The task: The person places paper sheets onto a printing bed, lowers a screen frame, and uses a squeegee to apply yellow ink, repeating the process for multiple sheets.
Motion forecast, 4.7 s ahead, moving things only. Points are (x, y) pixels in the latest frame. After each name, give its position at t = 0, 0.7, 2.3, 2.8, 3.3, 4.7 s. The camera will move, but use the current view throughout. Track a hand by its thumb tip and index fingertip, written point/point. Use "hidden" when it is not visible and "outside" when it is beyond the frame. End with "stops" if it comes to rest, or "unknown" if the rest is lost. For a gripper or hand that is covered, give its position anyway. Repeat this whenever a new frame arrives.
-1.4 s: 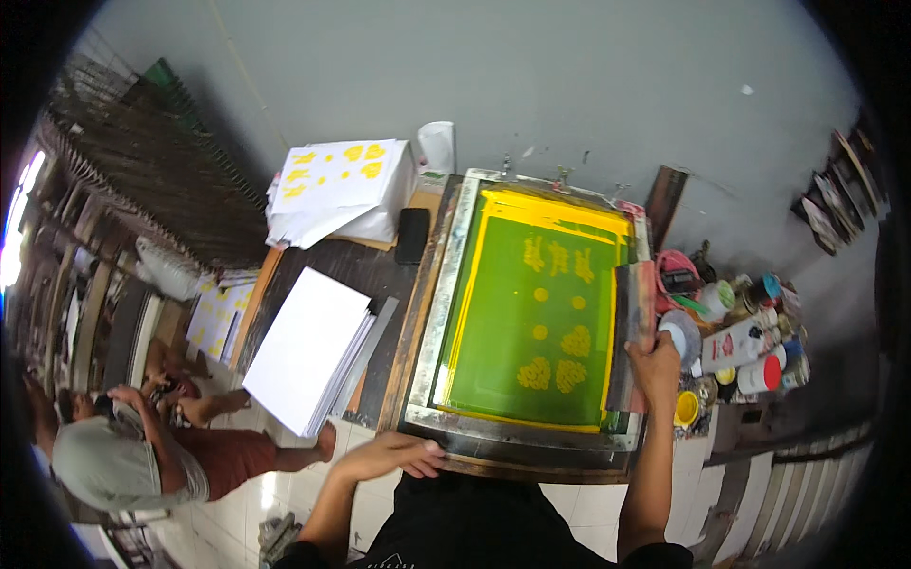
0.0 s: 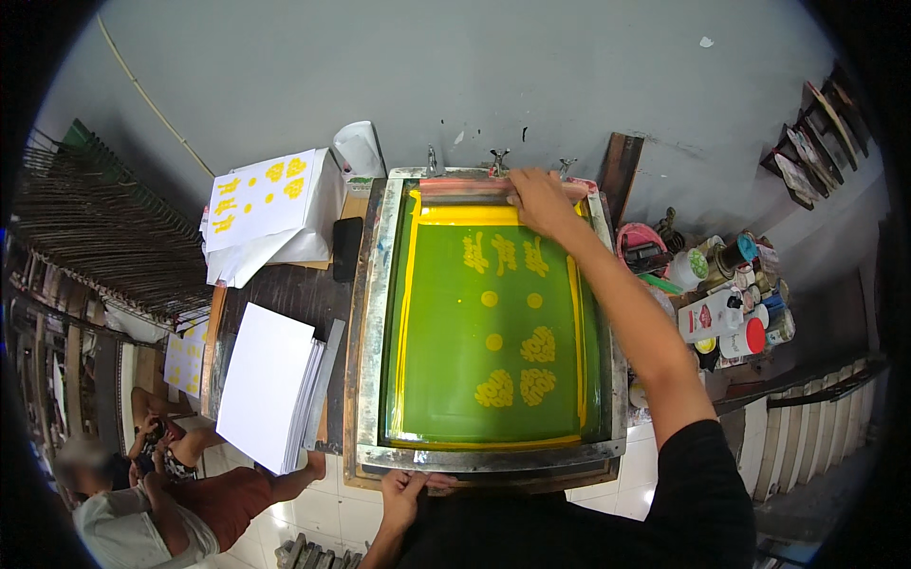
green mesh screen frame: (488, 316) (492, 324) hidden hidden (549, 105) hidden
wooden-handled squeegee: (501, 191) (502, 214) hidden hidden hidden hidden
white paper sheet: (265, 385) (265, 385) (272, 387) (263, 390) (353, 400) (489, 321)
left hand: (426, 470)/(438, 470) (422, 458)/(441, 470) (288, 478)/(287, 455) (275, 450)/(274, 442) (413, 461)/(416, 447) (565, 260)/(543, 219)
right hand: (512, 199)/(513, 181) (509, 226)/(511, 202) unknown

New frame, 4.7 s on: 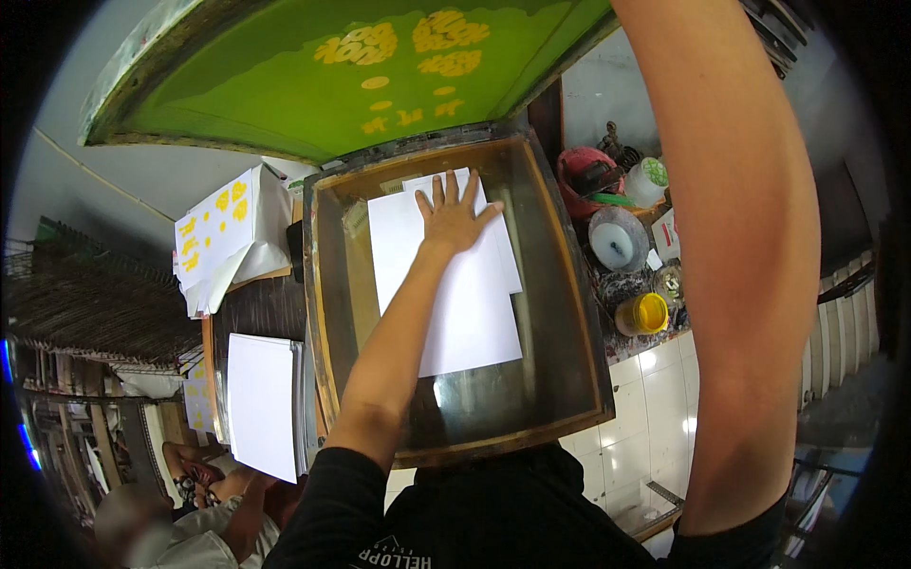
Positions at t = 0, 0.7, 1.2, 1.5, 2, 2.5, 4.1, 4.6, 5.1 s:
green mesh screen frame: hidden (432, 282) (441, 281) (445, 272) (449, 278) (441, 276) (357, 84) (384, 86) (385, 79)
wooden-handled squeegee: hidden (432, 337) (460, 370) (448, 305) (422, 171) (423, 144) hidden hidden hidden
white paper sheet: (444, 282) hidden hidden hidden hidden hidden (440, 280) (372, 360) (342, 377)
left hand: (500, 201)/(471, 168) (416, 434)/(428, 431) (420, 430)/(434, 426) (421, 439)/(438, 438) (423, 455)/(446, 452) (418, 449)/(435, 449) (397, 328)/(334, 299) (323, 396)/(319, 396) (299, 446)/(295, 439)

